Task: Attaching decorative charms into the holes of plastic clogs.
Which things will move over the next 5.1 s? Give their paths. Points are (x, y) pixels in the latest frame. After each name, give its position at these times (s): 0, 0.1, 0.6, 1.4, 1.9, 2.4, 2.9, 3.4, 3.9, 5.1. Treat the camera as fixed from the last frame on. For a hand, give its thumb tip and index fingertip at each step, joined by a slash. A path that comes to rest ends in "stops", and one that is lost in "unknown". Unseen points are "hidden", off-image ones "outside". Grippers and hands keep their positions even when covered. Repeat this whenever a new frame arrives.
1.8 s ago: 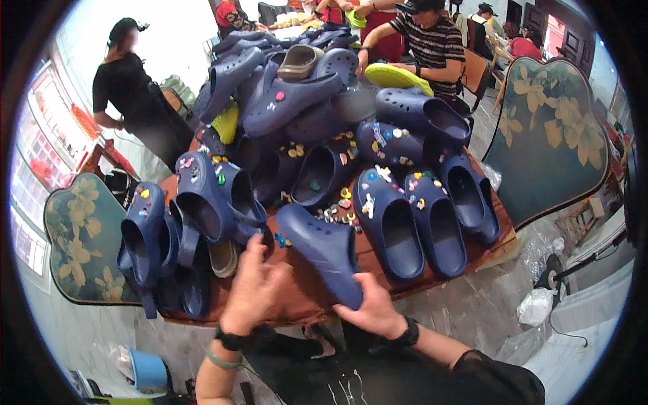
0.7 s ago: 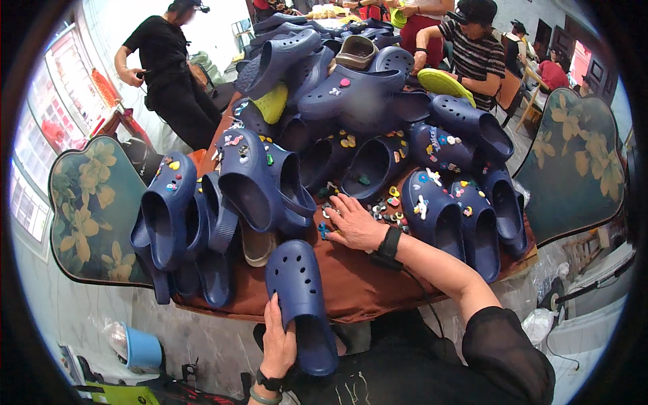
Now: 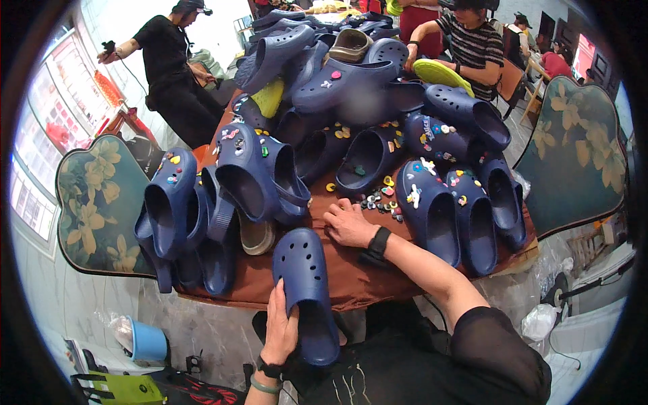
navy blue clog: (306, 292) (311, 287) (326, 272) (312, 292) (315, 284) (315, 282) (301, 277) (299, 281) stops
small green charm: hidden hidden hidden (322, 270) (317, 276) (300, 272) (283, 268) (289, 274) stops
blue and pink charm: hidden hidden hidden hidden hidden hidden (359, 233) (322, 243) (300, 255) (298, 255)
left hand: (296, 309)/(281, 280) (300, 302)/(287, 273) (325, 294)/(308, 261) (354, 297)/(345, 283) (353, 296)/(337, 279) (353, 298)/(318, 284) (309, 304)/(286, 275) (320, 297)/(291, 281) (322, 291)/(293, 273) (318, 290)/(290, 273)
right hand: (330, 232)/(327, 220) (345, 235)/(341, 225) (379, 231)/(372, 223) (318, 266)/(316, 261) (313, 273)/(312, 270) (325, 285)/(319, 279) (370, 235)/(369, 227) (327, 246)/(324, 239) (316, 263)/(307, 259) (344, 236)/(338, 226)

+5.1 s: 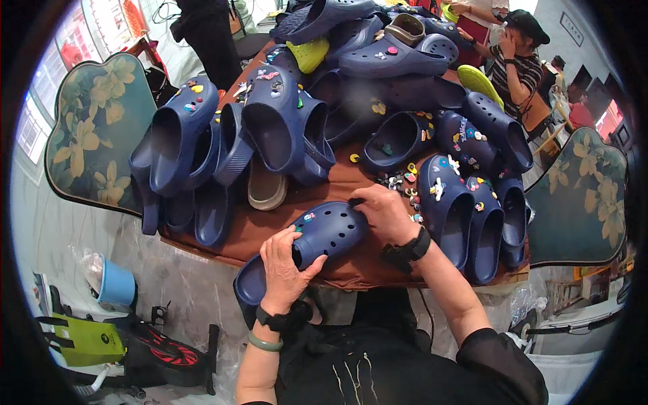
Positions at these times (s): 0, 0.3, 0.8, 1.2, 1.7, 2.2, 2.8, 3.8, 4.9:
navy blue clog: (304, 247) (303, 245) (302, 244) (306, 240) (307, 238) (303, 238) (305, 237) (304, 229) (304, 230)
small green charm: (298, 230) (299, 227) (300, 226) (294, 222) (296, 217) (296, 216) (296, 216) (292, 213) hidden
blue and pink charm: (310, 217) (310, 214) (311, 214) (305, 209) (307, 205) (306, 204) (306, 203) (300, 200) (299, 201)
round yellow and red charm: (354, 201) (326, 205) (325, 203) (325, 202) (325, 198) (325, 197) (324, 197) (318, 191) (317, 192)
green and orange charm: hidden hidden hidden hidden (399, 212) (326, 227) (328, 234) (323, 228) (320, 230)
left hand: (322, 259)/(298, 234) (324, 256)/(300, 230) (325, 257)/(301, 230) (319, 248)/(294, 226) (315, 239)/(294, 220) (315, 238)/(294, 219) (315, 239)/(295, 221) (311, 238)/(291, 219) (307, 232)/(294, 217)
right hand: (359, 207)/(356, 196) (337, 212)/(328, 206) (338, 226)/(330, 215) (388, 202)/(386, 193) (398, 211)/(404, 208) (332, 235)/(334, 227) (335, 251)/(331, 237) (327, 258)/(321, 234) (334, 248)/(323, 229)

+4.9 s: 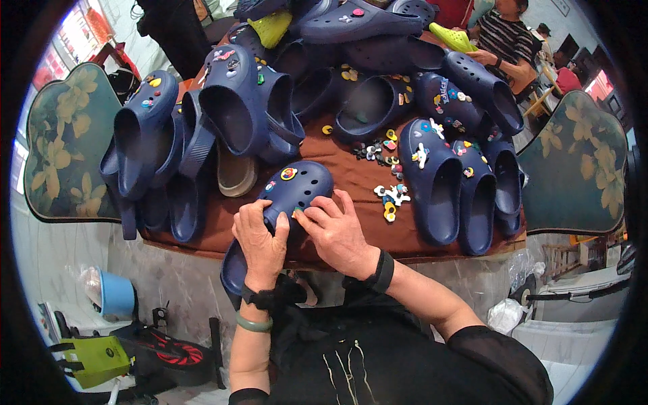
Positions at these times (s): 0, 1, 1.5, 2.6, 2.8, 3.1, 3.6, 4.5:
navy blue clog: (279, 216) (302, 213) (325, 200) (323, 204) stops
blue and pink charm: (270, 185) (297, 175) (323, 165) (322, 170) stops
round yellow and red charm: (289, 173) (315, 165) (343, 155) (342, 162) stops
green and orange charm: (296, 214) (327, 201) (351, 193) (348, 205) stops
yellow heart charm: hidden hidden (390, 213) (350, 189) (351, 191) (352, 186) (360, 178) (353, 182)
left hand: (282, 217)/(267, 203) (322, 208)/(306, 192) (339, 194)/(329, 177) (337, 210)/(323, 189) stops
right hand: (313, 232)/(298, 212) (335, 232)/(324, 207) (395, 205)/(396, 198) (362, 199)/(359, 187) (359, 210)/(359, 193) (356, 193)/(361, 185) (362, 188)/(369, 182) (367, 209)/(362, 195)

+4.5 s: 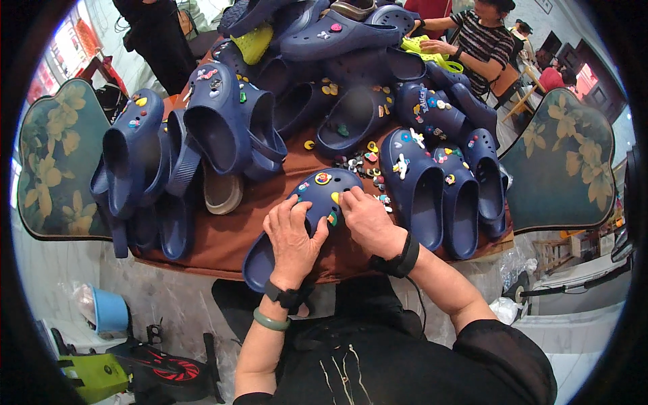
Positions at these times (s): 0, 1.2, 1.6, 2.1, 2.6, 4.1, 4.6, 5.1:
navy blue clog: (304, 221) (305, 224) (304, 221) (307, 222) (305, 224) (299, 223) (300, 228) (149, 100)
green and orange charm: (332, 218) (333, 222) (332, 221) (331, 221) (334, 221) (333, 223) (327, 224) (152, 81)
yellow heart charm: (335, 196) (339, 198) (338, 201) (342, 197) (343, 200) (341, 199) (339, 201) (160, 58)
small white charm: hidden hidden hidden (374, 215) (360, 188) (342, 181) (336, 184) hidden
left hand: (322, 223)/(308, 204) (320, 226)/(306, 207) (321, 226)/(307, 207) (316, 223)/(304, 205) (320, 226)/(307, 207) (324, 225)/(310, 207) (313, 242)/(298, 244) (150, 104)/(138, 119)
right hand: (350, 221)/(345, 208) (344, 198)/(349, 194) (340, 203)/(350, 198) (375, 223)/(378, 221) (361, 194)/(363, 188) (359, 199)/(343, 186) (377, 236)/(371, 221) (365, 244)/(359, 231)

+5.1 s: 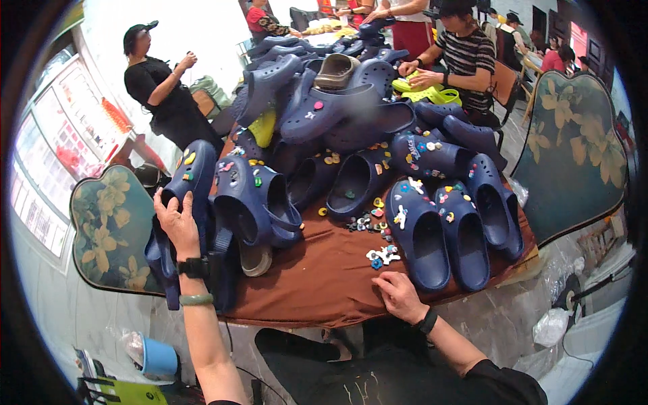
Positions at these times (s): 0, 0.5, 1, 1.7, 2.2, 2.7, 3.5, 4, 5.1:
navy blue clog: (188, 190) (206, 193) (202, 211) stops
navy clog with yellow charms: (358, 182) (358, 182) (360, 185) (333, 237) (330, 266) (325, 269) (318, 268) (317, 279) (322, 285)
green and orange charm: (188, 176) (207, 177) (197, 181) stops
yellow heart charm: (190, 158) (208, 162) (200, 166) stops
teal green charm: (349, 193) (349, 193) (349, 193) (312, 267) hidden hidden hidden hidden hidden
yellow cartoon charm: hidden hidden hidden (341, 195) (327, 228) (323, 231) (327, 240) (336, 251) (350, 249)
green leaf charm: hidden hidden hidden (321, 207) (316, 241) (310, 245) (309, 249) (315, 259) (328, 256)
yellow square charm: hidden hidden hidden (365, 206) (351, 232) (347, 236) (348, 252) (356, 268) (364, 272)
yellow bone charm: hidden hidden hidden (359, 227) (355, 251) (348, 255) (341, 271) (346, 286) (351, 288)
left hand: (190, 194)/(182, 205) (230, 202)/(211, 190) (334, 207)/(328, 215) (286, 286)/(294, 275) (306, 324)/(304, 308) (297, 324)/(295, 307) (331, 281)/(309, 256) (321, 277)/(314, 268) (327, 266)/(325, 260)
right hand: (385, 291)/(377, 280) (389, 294)/(379, 285) (380, 298)/(371, 288) (385, 293)/(376, 285) (315, 314)/(309, 291) (318, 317)/(307, 309) (346, 239)/(345, 233) (348, 242)/(358, 246) (351, 243)/(350, 235)

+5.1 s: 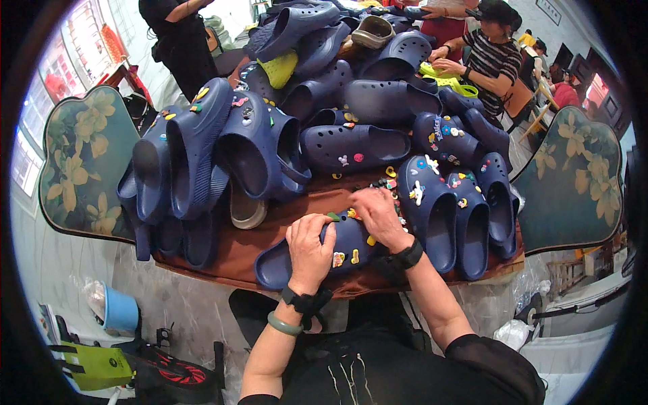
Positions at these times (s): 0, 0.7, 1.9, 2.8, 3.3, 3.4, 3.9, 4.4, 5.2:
navy clog with yellow charms: (324, 249) (328, 247) (327, 245) (331, 238) (336, 251) (341, 248) (351, 256) stops
yellow square charm: (371, 240) hidden (369, 239) (371, 216) hidden hidden hidden hidden hidden
yellow bone charm: (354, 256) (355, 255) (353, 254) (364, 237) (369, 243) (370, 241) (375, 243) (366, 231) (368, 228)
left hand: (332, 228)/(329, 221) (323, 223)/(320, 217) (320, 221)/(320, 217) (338, 220)/(330, 212) (355, 247)/(336, 221) (358, 250)/(341, 219) (361, 248)/(347, 226) (359, 240)/(348, 227) (357, 240)/(347, 228)
right hand: (356, 207)/(356, 198) (328, 220)/(323, 214) (381, 205)/(381, 199) (369, 219)/(372, 198) (365, 219)/(370, 215) (361, 214)/(368, 215) (370, 201)/(377, 213) (365, 232)/(373, 233) (366, 228)/(375, 235)

